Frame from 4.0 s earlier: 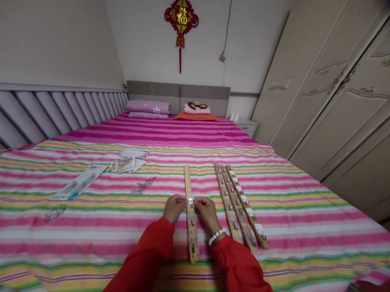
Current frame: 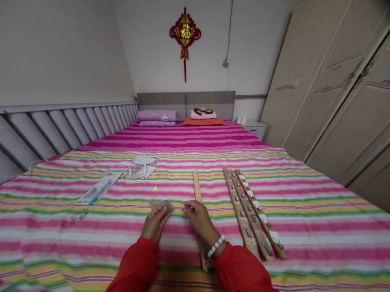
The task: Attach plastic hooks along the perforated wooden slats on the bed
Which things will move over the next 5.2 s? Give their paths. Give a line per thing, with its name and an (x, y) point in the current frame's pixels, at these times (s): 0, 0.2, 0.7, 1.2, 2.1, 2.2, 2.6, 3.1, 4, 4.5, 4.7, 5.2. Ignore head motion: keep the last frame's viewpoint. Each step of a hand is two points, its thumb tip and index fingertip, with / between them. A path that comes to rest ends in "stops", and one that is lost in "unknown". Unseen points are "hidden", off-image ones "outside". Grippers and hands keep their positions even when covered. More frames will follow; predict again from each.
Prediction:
clear plastic hook: (167, 208) (170, 209) (179, 211) (190, 208) (200, 197) (199, 196) (199, 194) (198, 194) (198, 197) (198, 198) (198, 203) (198, 203)
left hand: (167, 207)/(166, 204) (169, 209)/(167, 208) (174, 205)/(176, 209) (189, 212)/(185, 205) (199, 195)/(196, 193) (199, 195)/(196, 193) (199, 195)/(195, 193) (198, 196)/(195, 195) (199, 202)/(194, 196) (201, 201)/(195, 196) (200, 200)/(196, 195) (199, 209)/(197, 203)
right hand: (185, 209)/(181, 205) (177, 212)/(170, 206) (190, 212)/(181, 210) (194, 207)/(194, 201) (204, 196)/(204, 193) (203, 196)/(204, 194) (202, 196)/(201, 194) (201, 197)/(201, 194) (202, 200)/(194, 193) (202, 198)/(196, 194) (203, 199)/(198, 191) (204, 204)/(206, 194)

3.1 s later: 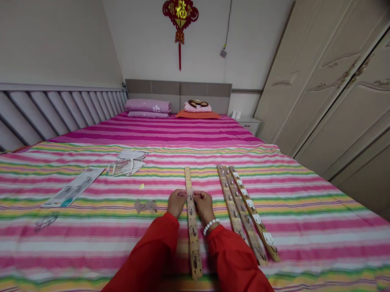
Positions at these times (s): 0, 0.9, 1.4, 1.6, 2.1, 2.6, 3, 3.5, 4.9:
clear plastic hook: (190, 195) (189, 197) (190, 199) (189, 205) stops
clear plastic hook: (138, 206) (138, 206) (138, 206) (138, 206) (138, 206) (138, 206) (133, 203) (147, 204) (183, 215)
left hand: (189, 195)/(187, 193) (191, 201)/(186, 194) (192, 200)/(187, 194) (191, 199)/(187, 194) (190, 210)/(188, 202) (145, 207)/(138, 195) (138, 207)/(134, 192) (145, 207)/(150, 190) (179, 199)/(188, 213)
right hand: (193, 196)/(193, 193) (194, 199)/(186, 191) (194, 197)/(188, 192) (195, 198)/(190, 190) (196, 205)/(199, 193) (201, 214)/(200, 207) (203, 213)/(201, 207) (187, 214)/(186, 209) (188, 212)/(188, 211)

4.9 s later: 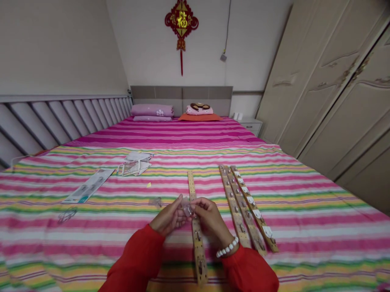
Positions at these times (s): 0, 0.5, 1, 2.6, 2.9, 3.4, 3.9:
clear plastic hook: (188, 208) (193, 188) stops
left hand: (183, 194)/(192, 207) (194, 187)/(190, 186) (193, 188)/(191, 187) (193, 190)/(191, 186) (192, 188)/(189, 186) (151, 198)/(151, 194) (157, 202)/(158, 197)
right hand: (191, 205)/(192, 204) (196, 187)/(197, 186) (196, 188)/(196, 187) (196, 190)/(191, 183) (200, 192)/(198, 181) (202, 194)/(202, 192) (195, 195)/(194, 193)

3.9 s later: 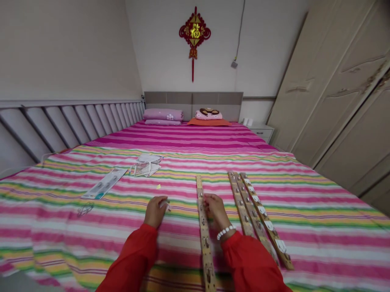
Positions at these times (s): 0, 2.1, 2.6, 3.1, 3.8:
clear plastic hook: (166, 203) hidden hidden (185, 210) (182, 210)
left hand: (167, 204)/(168, 199) (196, 212)/(203, 205) (195, 212)/(202, 205) (182, 206)/(186, 198) (180, 210)/(182, 209)
right hand: (204, 199)/(203, 197) (206, 202)/(205, 206) (202, 200)/(205, 205) unknown

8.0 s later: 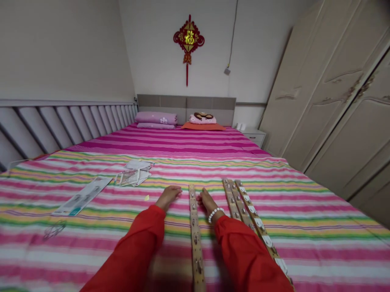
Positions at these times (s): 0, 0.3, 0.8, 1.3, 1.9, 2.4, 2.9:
clear plastic hook: (151, 218) (151, 218) (154, 217) (152, 217) (180, 208) (190, 185) (192, 181)
left hand: (184, 190)/(181, 189) (154, 204)/(150, 201) (152, 220)/(154, 218) (155, 220)/(152, 216) (180, 209)/(177, 201) (190, 185)/(185, 184) (192, 179)/(189, 180)

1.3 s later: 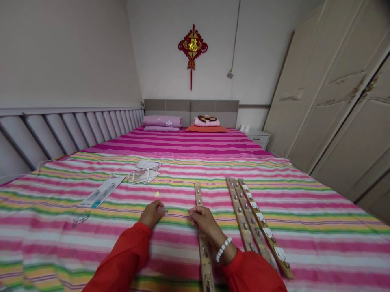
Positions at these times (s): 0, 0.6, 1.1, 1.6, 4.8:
clear plastic hook: (163, 210) (188, 201) (196, 182) (198, 179) (198, 183)
left hand: (165, 213)/(163, 209) (189, 201)/(185, 195) (196, 182)/(192, 181) (198, 177)/(195, 178) unknown
right hand: (189, 212)/(190, 216) (191, 201)/(194, 204) (199, 182)/(201, 187) (201, 182)/(202, 185) (199, 185)/(200, 188)

